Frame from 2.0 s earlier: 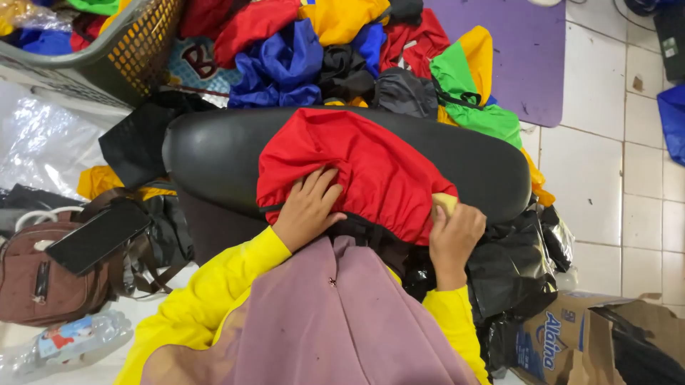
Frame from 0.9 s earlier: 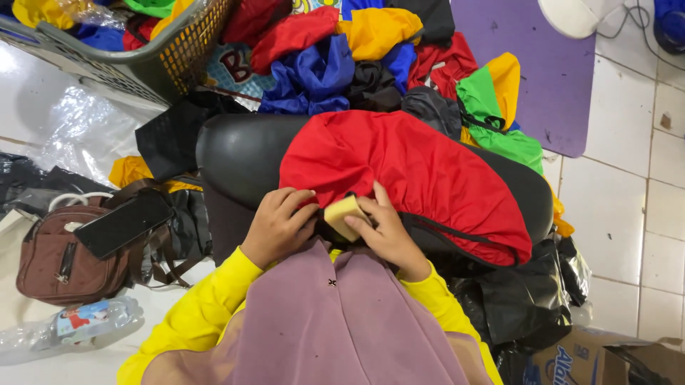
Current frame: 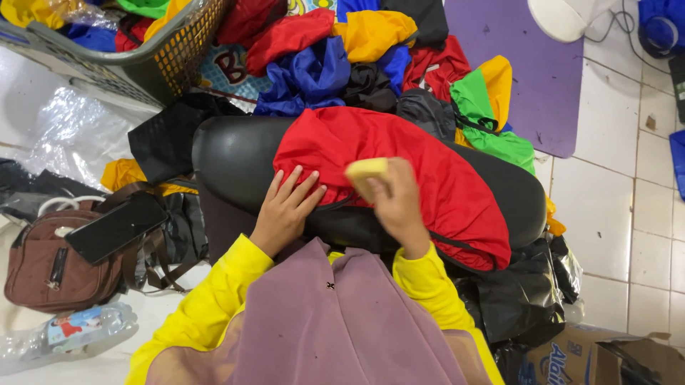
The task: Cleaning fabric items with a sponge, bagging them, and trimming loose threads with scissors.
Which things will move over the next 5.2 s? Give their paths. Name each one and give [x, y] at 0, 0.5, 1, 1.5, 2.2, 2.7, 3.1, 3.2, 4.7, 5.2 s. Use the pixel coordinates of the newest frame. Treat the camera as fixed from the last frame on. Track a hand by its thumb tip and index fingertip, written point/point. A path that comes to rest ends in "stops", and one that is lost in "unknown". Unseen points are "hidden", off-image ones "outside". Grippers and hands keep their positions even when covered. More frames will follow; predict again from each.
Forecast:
red fabric cover with black trim: [394, 176] [396, 180] [389, 169] [386, 170] [370, 165] [364, 160] [363, 159] [364, 160] [364, 168] [354, 174]
yellow sponge: [367, 176] [333, 142] [460, 161] [480, 269] [401, 192] [415, 184] [404, 206] [435, 189] [451, 236] [387, 216]
left hand: [310, 200]/[325, 187] [326, 207]/[329, 185] [325, 206]/[328, 182] [385, 239]/[399, 195] [409, 254]/[418, 244] [397, 236]/[404, 206] [395, 235]/[397, 207] [394, 230]/[402, 206] [398, 230]/[408, 213] [376, 228]/[384, 217]
right hand: [369, 177]/[375, 172] [329, 145]/[343, 145] [455, 158]/[470, 167] [481, 263]/[480, 258] [410, 190]/[408, 174] [420, 186]/[428, 183] [401, 207]/[414, 205] [435, 188]/[443, 191] [446, 240]/[454, 221] [381, 221]/[396, 214]

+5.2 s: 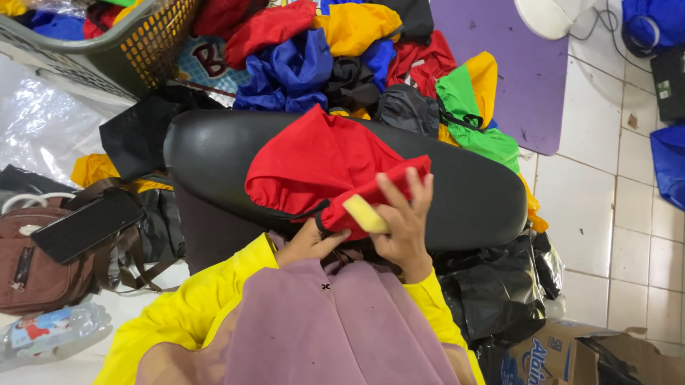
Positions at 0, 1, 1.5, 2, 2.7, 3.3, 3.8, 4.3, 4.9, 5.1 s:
red fabric cover with black trim: [332, 171] [317, 172] [323, 181] [312, 185] [327, 175] [335, 180] [372, 163] [328, 211] [326, 175] [327, 176]
yellow sponge: [365, 214] [404, 193] [312, 204] [367, 152] [315, 174] [378, 201] [410, 204] [384, 188] [359, 172] [362, 171]
left hand: [354, 226]/[362, 214] [335, 227]/[330, 201] [299, 203]/[287, 181] [308, 207]/[304, 183] [295, 196]/[274, 157] [298, 202]/[284, 152] [332, 178]/[318, 176] [316, 228]/[320, 223] [301, 160]/[300, 174] [306, 165]/[296, 159]
right hand: [359, 219]/[375, 212] [405, 197]/[407, 176] [314, 206]/[323, 195] [369, 154]/[373, 156] [304, 180]/[322, 157] [383, 193]/[387, 182] [386, 195]/[394, 190] [347, 248]/[347, 239] [362, 173]/[370, 176] [360, 171]/[371, 172]

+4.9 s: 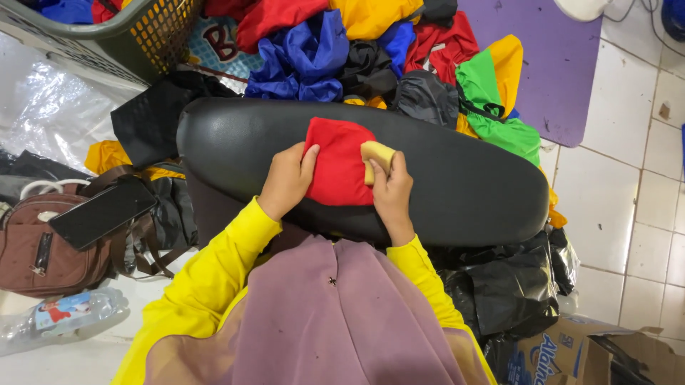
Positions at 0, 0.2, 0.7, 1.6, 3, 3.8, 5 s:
red fabric cover with black trim: [340, 163] [342, 163] [337, 172] [355, 171] [362, 178] [330, 185] [322, 155]
yellow sponge: [376, 160] [379, 159] [349, 139] [416, 163] [433, 194] [444, 201] [444, 201]
left hand: [316, 147]/[314, 161] [321, 152]/[310, 146] [318, 163]/[328, 128] [340, 161]/[330, 150] [347, 193]/[355, 181] [140, 112]/[131, 106] [80, 131]/[70, 133]
right hand: [378, 161]/[386, 164] [376, 159]/[388, 160] [350, 149]/[360, 142] [412, 159]/[429, 168] [430, 189]/[453, 196] [339, 206]/[321, 169] [312, 170]/[326, 140]

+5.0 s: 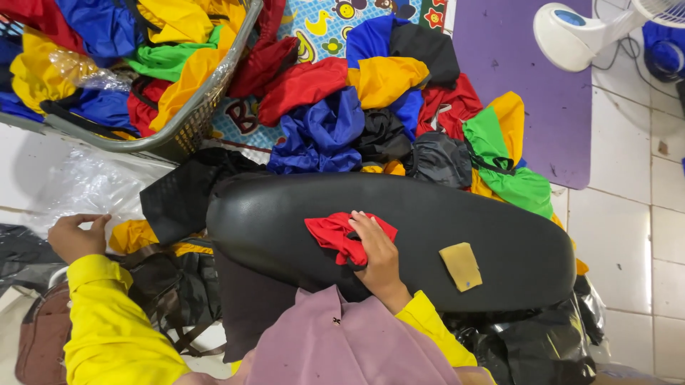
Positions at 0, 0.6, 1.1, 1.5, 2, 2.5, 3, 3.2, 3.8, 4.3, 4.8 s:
red fabric cover with black trim: [348, 235] [351, 241] [397, 268] [429, 266] [431, 267] [431, 268] [443, 275] [505, 300] [492, 320] [430, 308] [447, 271]
clear plastic bag: [98, 190] [138, 192] [304, 266] [301, 253] [300, 223] [303, 232] [335, 254] [367, 248] [372, 226] [384, 228] [390, 214]
left hand: [106, 211]/[97, 214] [98, 198]/[94, 205] [299, 234]/[281, 260] [333, 254]/[324, 235] [295, 265]/[257, 250] [259, 273]/[267, 271] [328, 274]/[336, 267] [379, 266]/[384, 257] [391, 270]/[401, 257] [398, 279]/[425, 262] [399, 291]/[433, 268]
right hand: [339, 249]/[352, 221] [352, 252]/[353, 228] [398, 274]/[402, 270] [424, 263]/[433, 246] [426, 263]/[437, 245] [424, 263]/[436, 248] [451, 273]/[456, 257] [535, 303]/[526, 270] [496, 311]/[497, 294] [437, 291]/[436, 269] [438, 281]/[445, 259]

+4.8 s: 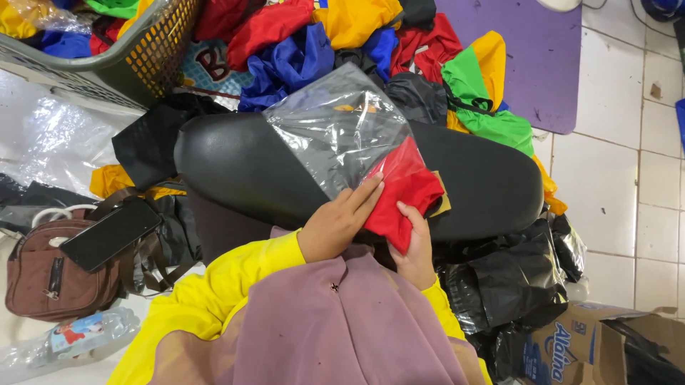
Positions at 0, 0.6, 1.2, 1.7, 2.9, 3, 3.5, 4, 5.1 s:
red fabric cover with black trim: [401, 192] [378, 179] [361, 185] [303, 141] [290, 130] [291, 130] [351, 201] [348, 178] [350, 157]
clear plastic bag: [339, 134] [320, 146] [313, 156] [314, 152] [316, 160] [314, 159] [378, 209] [384, 176] [352, 196]
left hand: [354, 213]/[382, 184] [356, 219]/[383, 192] [339, 231]/[364, 201] [349, 232]/[376, 207] [317, 223]/[330, 213] [327, 220]/[333, 218] [321, 239]/[330, 228] [302, 163]/[315, 151] [289, 228]/[305, 232]
right hand: [390, 201]/[402, 184] [383, 186]/[389, 175] [367, 226]/[360, 223] [309, 195]/[295, 171] [383, 186]/[402, 157] [369, 183]/[387, 144] [423, 314]/[451, 206] [514, 159]/[518, 160] [407, 250]/[390, 248]

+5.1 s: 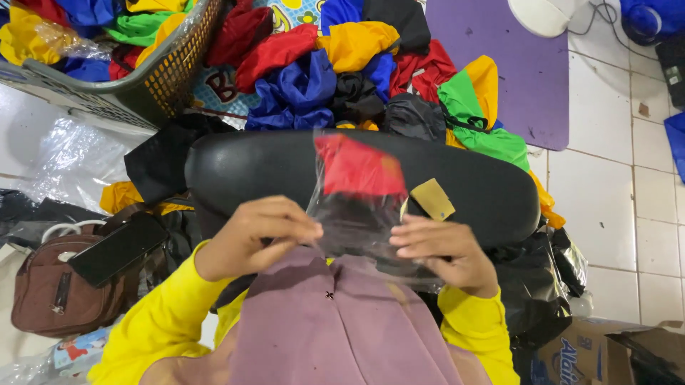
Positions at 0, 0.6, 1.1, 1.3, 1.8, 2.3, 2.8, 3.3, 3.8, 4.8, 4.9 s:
red fabric cover with black trim: [360, 169] [352, 200] [348, 210] [347, 211] [346, 207] [358, 202] [347, 198] [343, 200] [343, 195] [325, 189] [324, 192]
clear plastic bag: [362, 205] [352, 229] [348, 221] [348, 210] [348, 190] [363, 186] [344, 206] [341, 203] [342, 195] [325, 190] [324, 193]
left hand: [302, 235]/[318, 239] [321, 249]/[336, 236] [317, 232]/[329, 230] [324, 211]/[326, 226] [325, 196]/[305, 168] [334, 197]/[336, 184] [321, 210]/[324, 210] [312, 226]/[319, 218] [321, 197]/[313, 204] [310, 185]/[324, 164] [311, 190]/[325, 166]
right hand: [415, 258]/[398, 256] [376, 264]/[373, 245] [382, 235]/[369, 231] [379, 214]/[375, 221] [374, 202]/[387, 198] [393, 197]/[417, 168] [370, 235]/[378, 231] [375, 232]/[367, 229] [375, 197]/[377, 199] [329, 200]/[322, 172] [326, 202]/[322, 174]

